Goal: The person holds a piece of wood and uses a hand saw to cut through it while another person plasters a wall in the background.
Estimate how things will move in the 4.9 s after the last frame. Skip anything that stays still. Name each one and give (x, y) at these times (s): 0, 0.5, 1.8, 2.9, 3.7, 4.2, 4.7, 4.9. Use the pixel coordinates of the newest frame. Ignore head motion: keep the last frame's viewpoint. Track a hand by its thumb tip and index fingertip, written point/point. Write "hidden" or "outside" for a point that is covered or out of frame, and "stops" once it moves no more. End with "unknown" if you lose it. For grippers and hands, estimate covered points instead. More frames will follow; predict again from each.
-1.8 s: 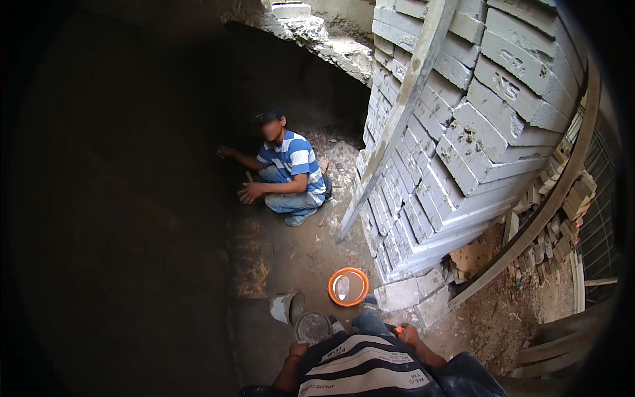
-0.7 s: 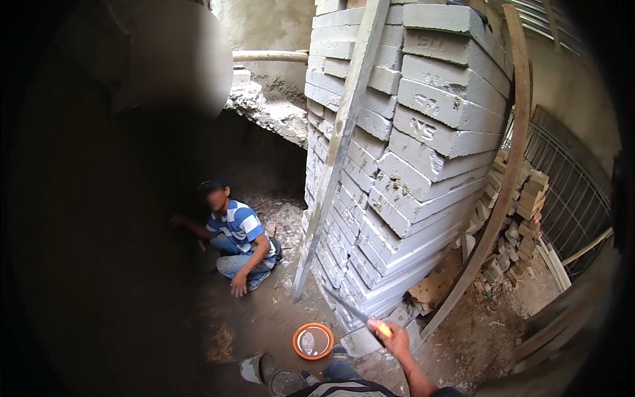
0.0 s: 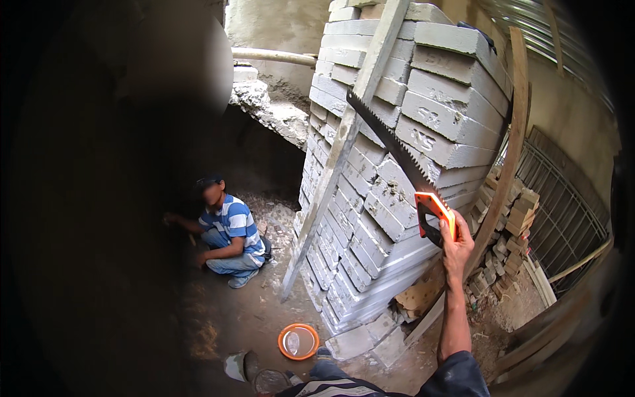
hand saw with orange handle: (411, 171) (414, 177) (413, 189) hidden (356, 359) hidden hidden hidden
long grey straightedge beam: (342, 144) (342, 144) (342, 144) (342, 144) (342, 144) (342, 144) (352, 103) (351, 100)
left hand: (274, 382)/(269, 381) (274, 384)/(269, 383) outside/(269, 396) outside (289, 319)/(287, 315) (352, 161)/(344, 156) (359, 130)/(335, 102) (356, 130)/(336, 101)
right hand: (443, 222)/(450, 211) (451, 243)/(461, 231) (450, 262)/(458, 250) (371, 392)/(375, 390) (364, 367)/(370, 361) (378, 361)/(382, 362) (373, 332)/(377, 334) (371, 332)/(375, 334)

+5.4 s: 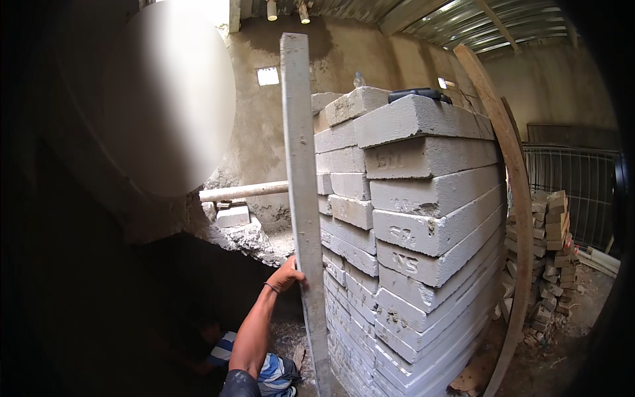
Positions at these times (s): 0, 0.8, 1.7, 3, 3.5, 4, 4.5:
hand saw with orange handle: hidden outside (322, 370) outside hidden hidden hidden
long grey straightedge beam: (307, 230) (263, 259) (234, 283) (257, 292) (262, 260) (284, 247) (297, 254)
left hand: (302, 280)/(317, 263) (270, 274)/(267, 262) (229, 266)/(225, 261) (262, 267)/(238, 267) (278, 279)/(259, 280) (296, 276)/(283, 271) (310, 285)/(295, 267)

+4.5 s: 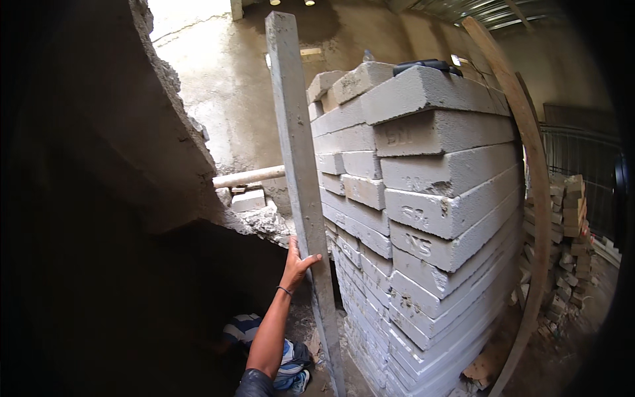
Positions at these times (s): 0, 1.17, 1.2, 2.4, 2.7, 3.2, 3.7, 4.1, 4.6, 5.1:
left hand: (320, 256)/(307, 239) outside outside unknown

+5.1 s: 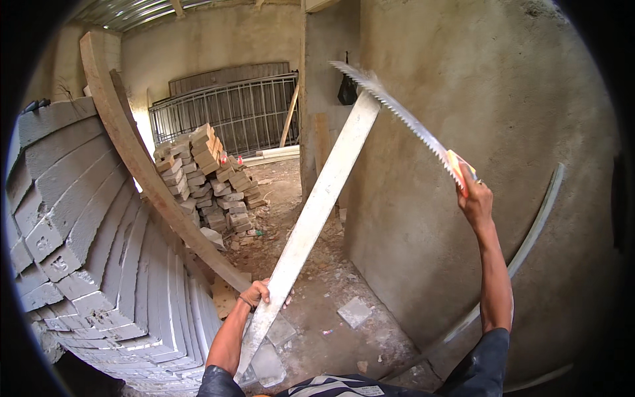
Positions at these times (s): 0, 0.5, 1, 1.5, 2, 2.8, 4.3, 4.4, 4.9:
hand saw with orange handle: (417, 128) (450, 203) (409, 206) (460, 226) (384, 243) (394, 206) (296, 304) (290, 309) (286, 313)
long grey straightedge beam: (304, 236) (304, 242) (298, 242) (337, 270) (324, 264) (309, 257) (154, 297) (145, 301) (56, 317)
left hand: (262, 299)/(291, 287) (294, 292)/(279, 275) (291, 294)/(271, 276) (327, 309)/(315, 298) (315, 303)/(301, 295) (303, 295)/(287, 288) (162, 309)/(145, 311) (153, 311)/(137, 314) (71, 313)/(62, 326)
right hand: (462, 186)/(465, 164) (462, 260)/(466, 249) (443, 265)/(449, 245) (466, 268)/(476, 249) (440, 270)/(430, 256) (453, 254)/(449, 233) (331, 314)/(328, 307) (327, 317)/(323, 309) (326, 323)/(321, 316)

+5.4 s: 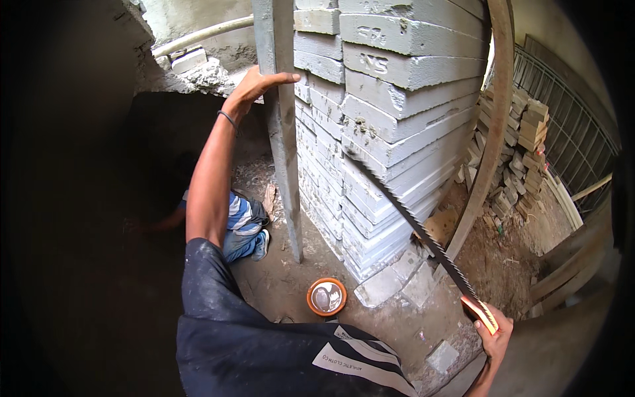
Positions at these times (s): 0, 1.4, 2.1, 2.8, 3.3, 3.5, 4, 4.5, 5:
hand saw with orange handle: (429, 241) (386, 238) (346, 244) (368, 288) (380, 303) (375, 299) (386, 323) (397, 388) (416, 329)
long grey straightedge beam: (277, 69) (259, 88) (250, 90) (273, 73) (305, 61) (304, 59) (302, 82) stops
left hand: (294, 79)/(288, 74) (276, 100)/(272, 87) (263, 98)/(263, 85) (276, 67)/(278, 65) (311, 57)/(290, 48) (310, 56)/(292, 50) (304, 97)/(278, 83) (313, 332)/(311, 323) (332, 330)/(333, 329)
right hand: (476, 322)/(483, 306) (417, 282)/(421, 266) (403, 283)/(401, 267) (392, 318)/(396, 306) (397, 346)/(404, 339) (396, 343)/(404, 338) (393, 350)/(396, 344) (400, 384)/(405, 382) (425, 327)/(423, 327)

